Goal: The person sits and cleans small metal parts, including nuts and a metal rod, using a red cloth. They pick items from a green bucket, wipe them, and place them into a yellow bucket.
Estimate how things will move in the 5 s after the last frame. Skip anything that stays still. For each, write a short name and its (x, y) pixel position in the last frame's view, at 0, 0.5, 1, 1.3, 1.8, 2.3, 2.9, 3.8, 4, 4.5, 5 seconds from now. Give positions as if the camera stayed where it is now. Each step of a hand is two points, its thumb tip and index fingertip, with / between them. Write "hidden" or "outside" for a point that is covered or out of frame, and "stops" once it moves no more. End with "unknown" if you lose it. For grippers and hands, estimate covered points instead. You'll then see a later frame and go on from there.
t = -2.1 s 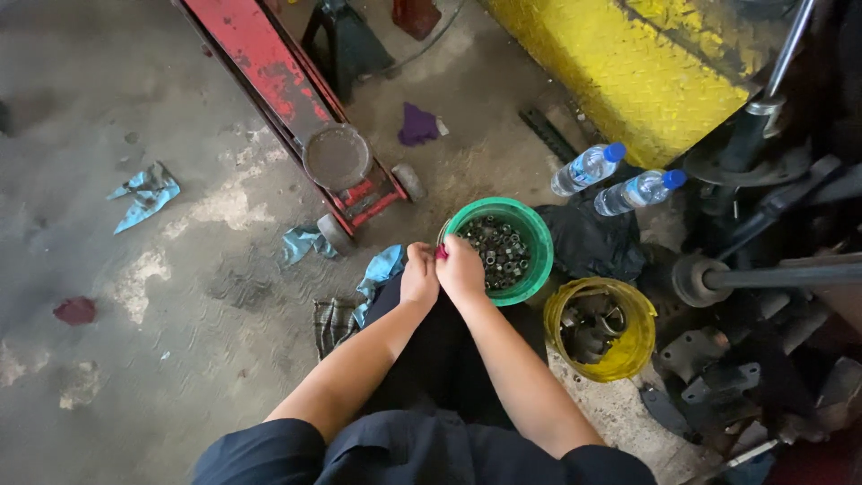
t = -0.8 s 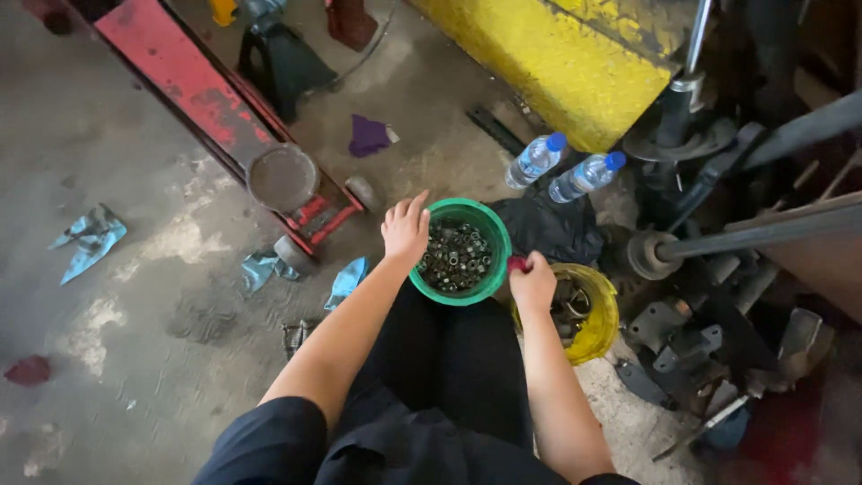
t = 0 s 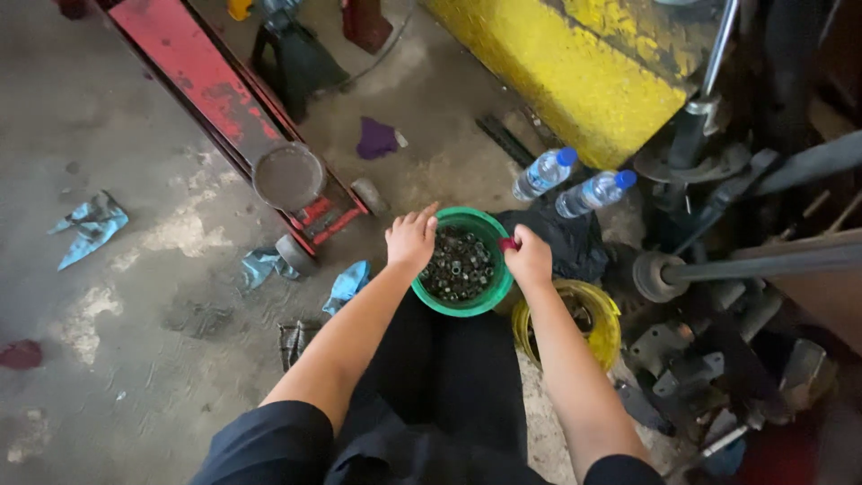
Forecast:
red cloth: (508, 244) (505, 230) (478, 203) (508, 237) (481, 203) (506, 287) (518, 256) (523, 292) (473, 312) (461, 308) (423, 286)
right hand: (507, 242)/(518, 243) (506, 232)/(514, 231) (480, 204)/(489, 201) (506, 238)/(517, 239) (484, 202)/(495, 201) (504, 285)/(511, 287) (521, 256)/(530, 260) (522, 290)/(530, 293) (473, 310)/(481, 310) (463, 305)/(465, 302) (418, 285)/(430, 284)

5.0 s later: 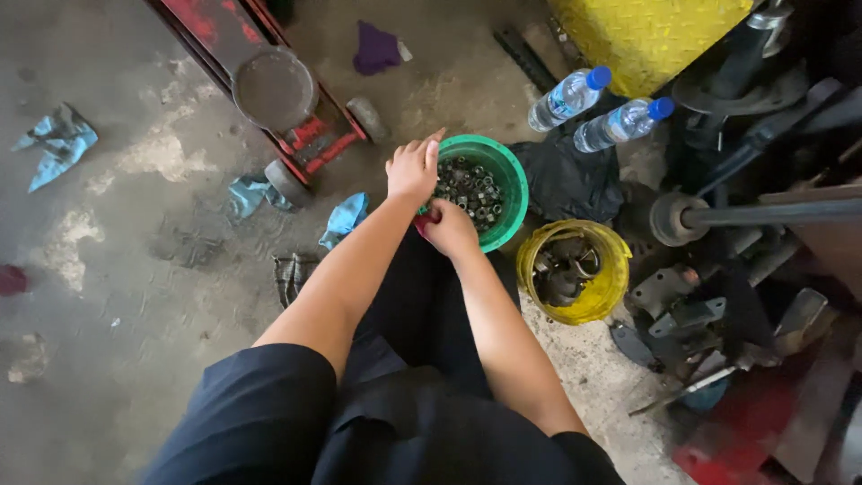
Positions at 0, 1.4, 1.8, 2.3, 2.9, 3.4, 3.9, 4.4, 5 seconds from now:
red cloth: (424, 224) (435, 206) (438, 222) (441, 227) (438, 197) (444, 174) (438, 201) (434, 209) (437, 186)
left hand: (436, 147)/(442, 132) (417, 148)/(420, 131) (420, 148)/(419, 130) (416, 149)/(416, 131) stops
right hand: (419, 223)/(432, 221) (427, 214)/(429, 208) (431, 230)/(434, 224) (439, 227)/(436, 219) (433, 200)/(433, 197) (433, 175)/(435, 168) (429, 203)/(432, 202) (430, 212)/(434, 210) (431, 189)/(435, 188)

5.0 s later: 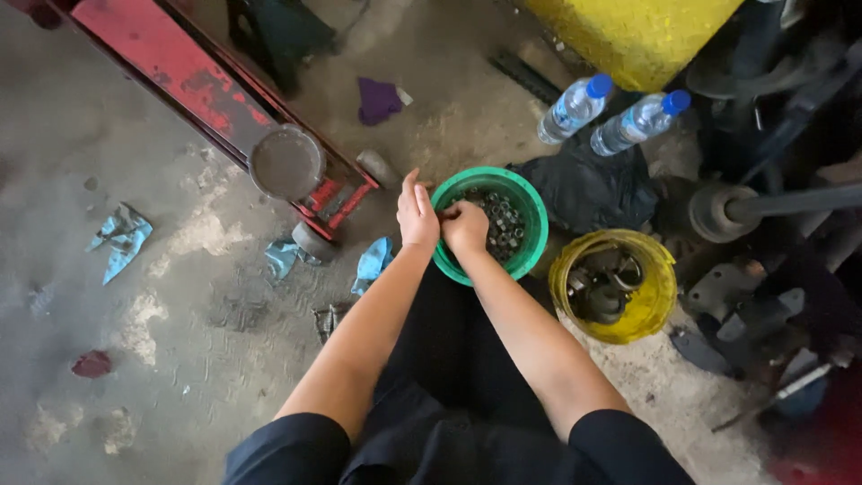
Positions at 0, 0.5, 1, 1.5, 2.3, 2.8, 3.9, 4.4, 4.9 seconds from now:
red cloth: (448, 213) (452, 209) (451, 244) (454, 209) (483, 195) (450, 211) (451, 235) (454, 203) (468, 189)
right hand: (443, 216)/(447, 215) (444, 214)/(447, 213) (446, 254)/(451, 251) (447, 210)/(450, 212) (481, 192)/(484, 193) (454, 215)/(454, 214) (449, 236)/(452, 228) (449, 206)/(451, 199) (465, 187)/(471, 182)

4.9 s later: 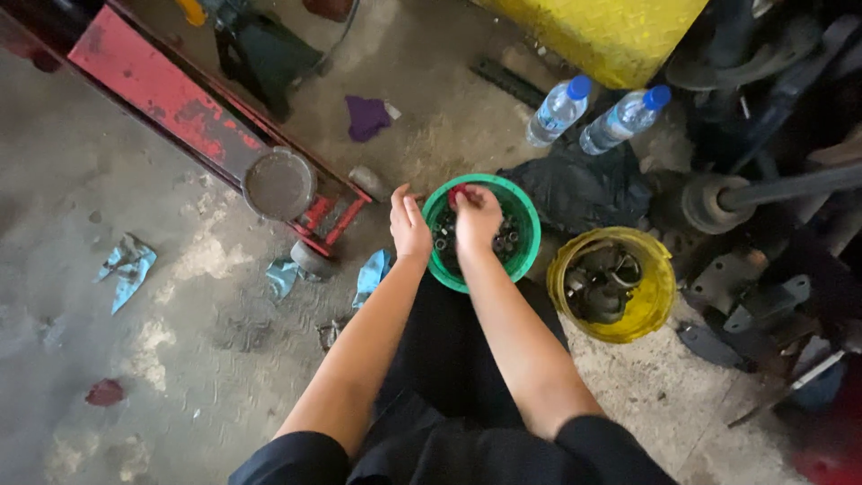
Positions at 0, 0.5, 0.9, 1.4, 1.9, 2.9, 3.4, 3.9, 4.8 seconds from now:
red cloth: (459, 197) (450, 241) (446, 216) (452, 199) (470, 260) (485, 252) (494, 310) (489, 333) (502, 387)
left hand: (410, 199)/(406, 187) (410, 195)/(411, 183) (406, 196)/(409, 184) (407, 197)/(407, 184) (410, 197)/(410, 185) (411, 189)/(407, 178) (479, 309)/(482, 302) (463, 322)/(462, 323) (450, 314)/(460, 315)
right hand: (456, 195)/(461, 190) (442, 241)/(441, 235) (435, 219)/(433, 214) (447, 197)/(448, 193) (468, 265)/(463, 263) (506, 257)/(503, 239) (510, 312)/(519, 298) (532, 339)/(532, 325) (546, 424)/(537, 336)

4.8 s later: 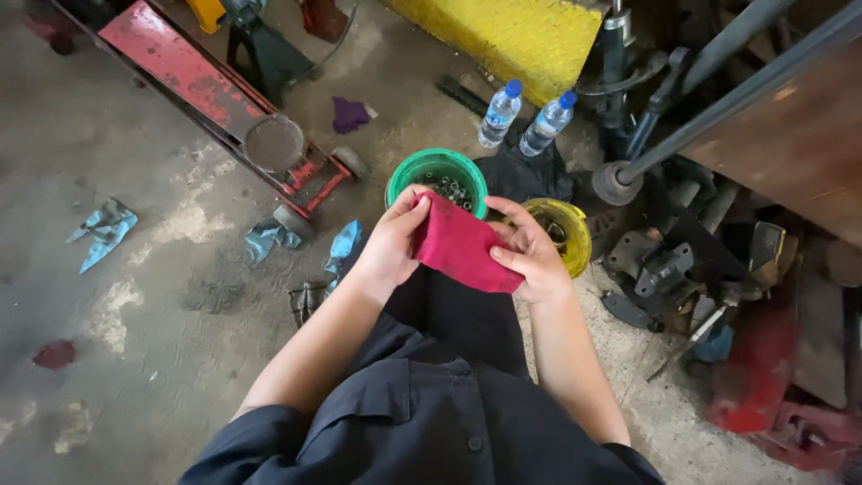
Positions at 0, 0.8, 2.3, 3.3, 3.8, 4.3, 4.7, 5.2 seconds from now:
red cloth: (462, 245) (457, 254) (459, 253) (565, 231) (552, 248) (527, 238) (489, 241) (506, 247)
curved silver metal clamp: (557, 232) (557, 232) (557, 232) hidden hidden (525, 206) (490, 203) (488, 224)
left hand: (424, 197)/(432, 197) (444, 232)/(472, 196) (453, 228)/(469, 169) (451, 257)/(449, 254) (443, 247)/(444, 242) (495, 269)/(508, 261) (467, 247)/(470, 231) (438, 245)/(447, 238)
right hand: (493, 250)/(487, 200) (510, 260)/(461, 245) (463, 267)/(463, 248) (562, 253)/(561, 246) (560, 239)/(555, 238) (549, 234)/(536, 212) (498, 237)/(498, 219) (526, 236)/(517, 228)

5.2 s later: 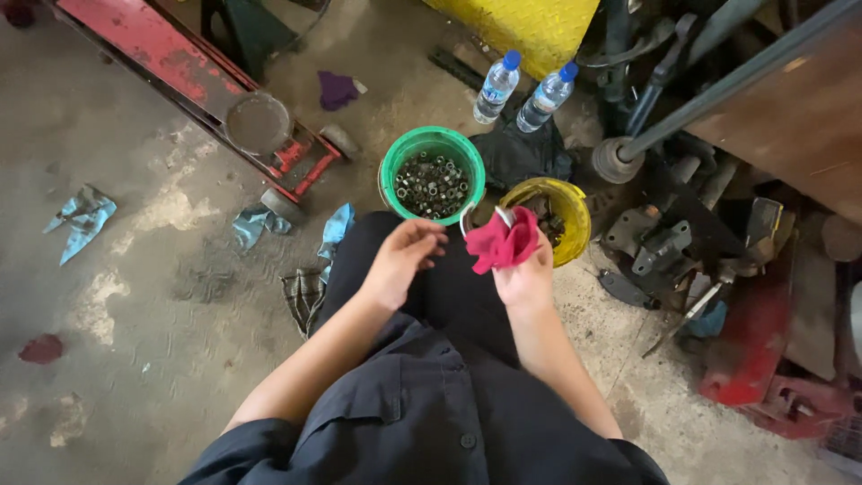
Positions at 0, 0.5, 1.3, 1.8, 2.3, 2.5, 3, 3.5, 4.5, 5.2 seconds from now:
red cloth: (504, 240) (488, 240) (470, 245) (489, 256) (491, 259) (497, 245) (474, 234) (468, 240) (476, 224) (515, 257)
curved silver metal clamp: (485, 216) (476, 223) (472, 229) (488, 238) (489, 231) (494, 216) (495, 210) (484, 209) (465, 189) (535, 219)
left hand: (433, 239)/(441, 231) (443, 227)/(451, 218) (450, 219)/(448, 222) (450, 219)/(452, 221) (442, 210)/(454, 206) (454, 209)/(465, 193) (462, 206)/(487, 186) (454, 195)/(470, 178) (437, 193)/(432, 183) (503, 229)/(513, 201)
right hand: (524, 229)/(514, 220) (495, 229)/(488, 222) (479, 243)/(473, 236) (494, 254)/(489, 246) (503, 254)/(503, 250) (500, 236)/(500, 230) (482, 232)/(479, 215) (477, 242)/(477, 220) (499, 218)/(492, 208) (518, 266)/(514, 250)

